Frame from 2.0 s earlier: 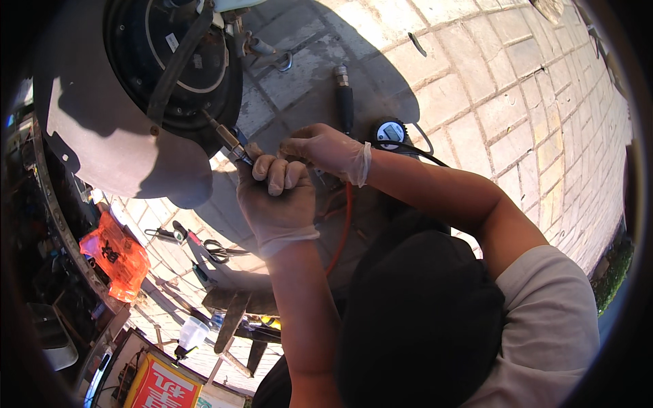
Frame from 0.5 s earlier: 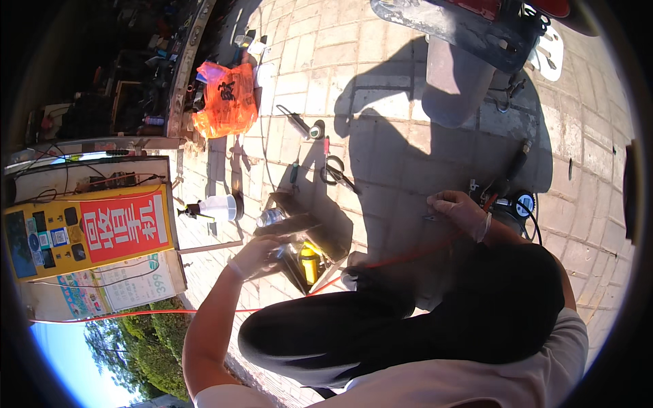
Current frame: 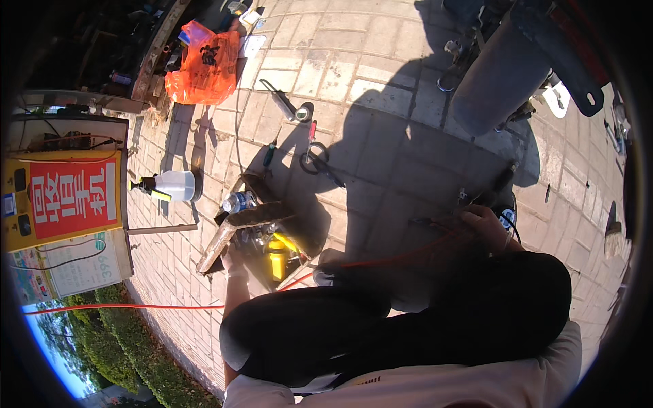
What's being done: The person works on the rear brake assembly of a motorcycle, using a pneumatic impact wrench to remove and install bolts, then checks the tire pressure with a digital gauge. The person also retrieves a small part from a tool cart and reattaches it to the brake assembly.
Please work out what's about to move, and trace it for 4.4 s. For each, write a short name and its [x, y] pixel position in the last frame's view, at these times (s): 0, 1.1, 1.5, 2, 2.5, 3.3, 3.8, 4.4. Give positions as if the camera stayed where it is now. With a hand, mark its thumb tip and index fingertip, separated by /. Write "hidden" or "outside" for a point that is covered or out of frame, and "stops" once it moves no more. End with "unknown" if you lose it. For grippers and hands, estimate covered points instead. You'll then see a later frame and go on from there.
digital tire pressure gauge with black hose: [507, 218] [507, 218] [499, 218] [496, 217] [514, 215] [486, 230] [470, 230] [506, 206]
red air hose with metal coupler: [403, 258] [447, 256] [409, 252] [387, 280] [393, 273] [399, 283] [386, 294] [407, 270]
left hand: [232, 246]/[231, 246] [468, 167]/[473, 170] [438, 162]/[432, 160] [442, 220]/[438, 217] [435, 213]/[429, 206] [420, 224]/[417, 215] [415, 235]/[412, 227] [477, 130]/[481, 130]
right hand: [461, 216]/[455, 218] [491, 198]/[490, 183] [490, 224]/[505, 211] [486, 224]/[497, 204] [505, 218]/[507, 199] [482, 197]/[484, 203] [498, 167]/[494, 157] [482, 153]/[487, 127]

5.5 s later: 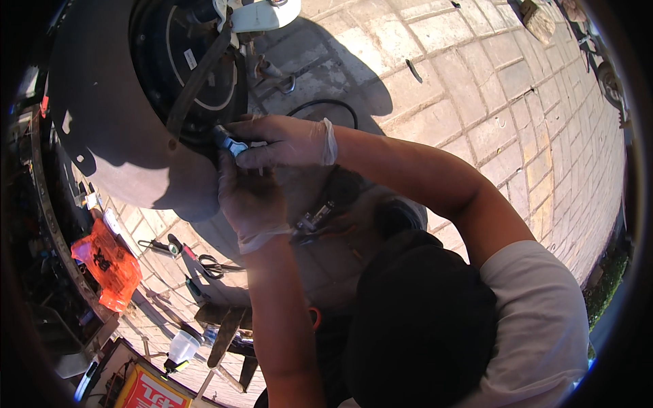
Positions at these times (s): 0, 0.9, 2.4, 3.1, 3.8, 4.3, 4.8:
digital tire pressure gauge with black hose: [343, 187] [341, 183] [312, 207] [305, 207] [305, 205] [306, 203] [310, 206]
red air hose with metal coupler: [317, 318] [313, 324] [280, 328] stops
left hand: [218, 159]/[230, 143] [306, 232]/[297, 208] [325, 240]/[302, 230] [321, 242]/[302, 233] [322, 240]/[303, 234] [322, 240]/[306, 238] [328, 241]/[309, 236]
right hand: [239, 166]/[223, 138] [361, 191]/[327, 177] [280, 199]/[282, 201] [299, 211]/[284, 189] [299, 193]/[291, 168] [308, 140]/[311, 139] [276, 181]/[283, 196]

